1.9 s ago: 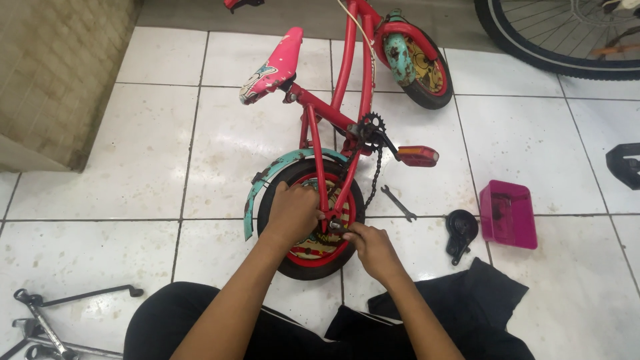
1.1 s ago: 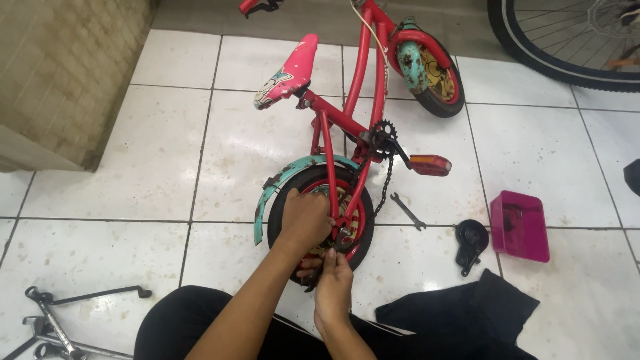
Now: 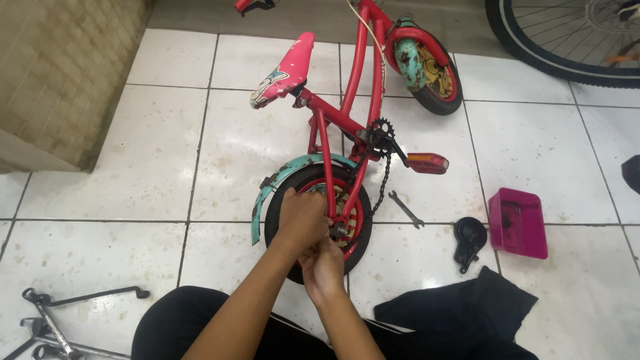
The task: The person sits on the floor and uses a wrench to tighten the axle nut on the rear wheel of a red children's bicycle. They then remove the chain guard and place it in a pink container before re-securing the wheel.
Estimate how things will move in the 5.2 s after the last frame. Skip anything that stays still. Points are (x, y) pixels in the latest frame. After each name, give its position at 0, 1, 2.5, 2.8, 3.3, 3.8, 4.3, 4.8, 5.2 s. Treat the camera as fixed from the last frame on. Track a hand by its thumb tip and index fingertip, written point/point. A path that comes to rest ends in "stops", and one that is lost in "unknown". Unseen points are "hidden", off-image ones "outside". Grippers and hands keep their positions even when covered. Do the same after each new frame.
dark open-end wrench: (323, 247) (369, 246) (349, 231) stops
right hand: (324, 229)/(307, 229) (357, 255)/(367, 255) (334, 234)/(350, 226) (341, 239)/(346, 233) (341, 245)/(344, 217) (341, 242)/(347, 229) (343, 238)/(345, 229) (335, 241)/(341, 224) (334, 236)/(344, 223)

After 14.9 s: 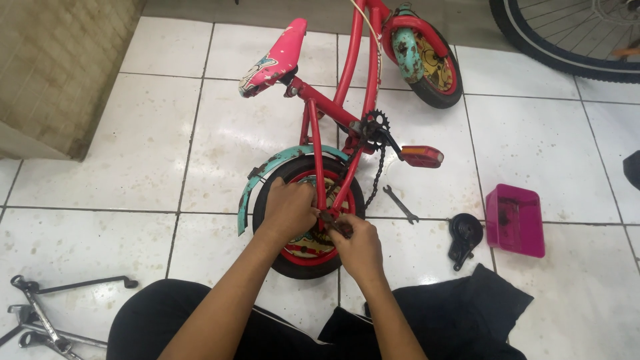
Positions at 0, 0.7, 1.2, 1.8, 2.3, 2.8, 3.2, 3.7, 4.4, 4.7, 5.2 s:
dark open-end wrench: (337, 226) (339, 224) (385, 207) (390, 224) (382, 228) stops
right hand: (332, 233)/(336, 224) (333, 232)/(338, 227) (383, 202)/(371, 211) (383, 228)/(383, 225) (330, 221)/(335, 224) (329, 231)/(333, 223) (330, 232)/(331, 225) (326, 233)/(335, 216) (338, 237)/(329, 229) (338, 228)/(339, 217) (341, 216)/(334, 222)

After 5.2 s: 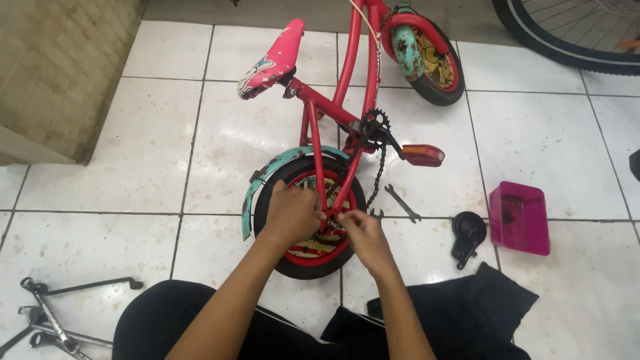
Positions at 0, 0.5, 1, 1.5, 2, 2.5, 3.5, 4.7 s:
pink plastic container: (519, 218) (519, 218) (519, 218) (519, 218) (519, 218) (515, 232) (474, 232) (473, 243)
silver axle nut: (339, 219) (335, 223) (345, 219) hidden hidden hidden hidden (465, 262)
left hand: (321, 217)/(313, 215) (325, 209)/(320, 210) (325, 212)/(330, 186) (435, 270)/(436, 245) (486, 285)/(482, 284) (498, 286)/(497, 284) (477, 239)/(478, 240) (287, 181)/(281, 160)
right hand: (342, 217)/(335, 223) (331, 221)/(335, 226) (347, 219)/(344, 222) (437, 224)/(401, 223) (500, 251)/(500, 239) (494, 253)/(495, 245) (475, 265)/(472, 257) (347, 191)/(343, 193)

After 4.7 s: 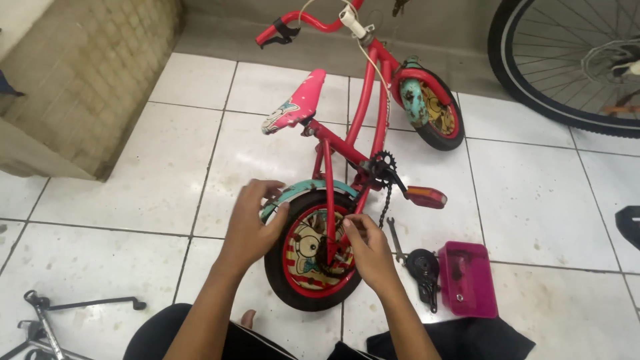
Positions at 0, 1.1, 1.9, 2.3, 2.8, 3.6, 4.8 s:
left hand: (288, 206)/(284, 187) (296, 209)/(283, 215) (291, 216)/(285, 223) (290, 217)/(293, 223) (297, 214)/(286, 216) stops
right hand: (343, 219)/(340, 220) (314, 215)/(330, 203) (307, 232)/(337, 210) (310, 234)/(336, 215) (312, 238)/(335, 219) (325, 255)/(344, 228) (347, 261)/(357, 254)

